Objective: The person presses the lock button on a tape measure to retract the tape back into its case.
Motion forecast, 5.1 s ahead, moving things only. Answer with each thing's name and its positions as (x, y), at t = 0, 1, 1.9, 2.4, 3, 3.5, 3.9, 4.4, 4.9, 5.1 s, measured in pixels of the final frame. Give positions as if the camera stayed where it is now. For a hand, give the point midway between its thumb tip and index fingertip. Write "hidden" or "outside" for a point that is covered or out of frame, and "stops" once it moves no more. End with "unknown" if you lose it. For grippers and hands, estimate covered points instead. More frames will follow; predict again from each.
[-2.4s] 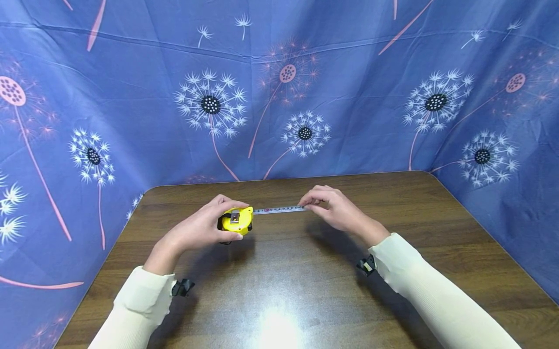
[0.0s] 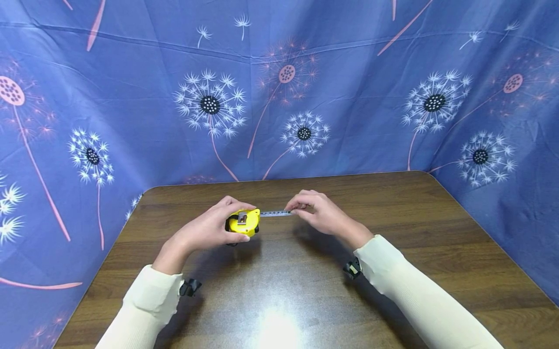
right hand: (294, 213) (287, 215) (282, 216) (281, 217) (279, 217) (278, 218) (278, 218) (278, 219) (284, 217) (286, 218)

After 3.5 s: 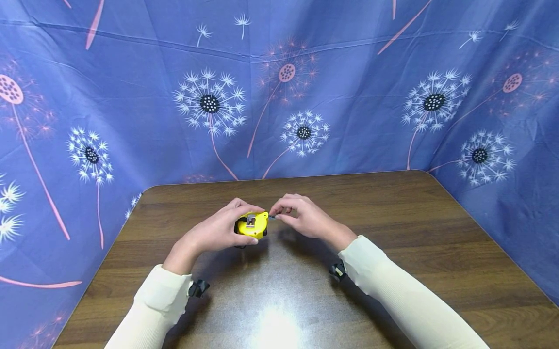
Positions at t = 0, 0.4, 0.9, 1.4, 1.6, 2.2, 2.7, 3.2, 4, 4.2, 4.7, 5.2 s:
yellow tape measure: (252, 225) (252, 225) (252, 225) (248, 227) (245, 227) (240, 227) (235, 226) (227, 231) (219, 239) (218, 241) stops
left hand: (264, 229) (264, 229) (265, 230) (260, 230) (258, 230) (252, 229) (248, 229) (240, 234) (230, 242) (229, 243) stops
right hand: (278, 217) (278, 217) (278, 218) (284, 217) (287, 217) (302, 219) (323, 220) (342, 221) (361, 223) (362, 224) stops

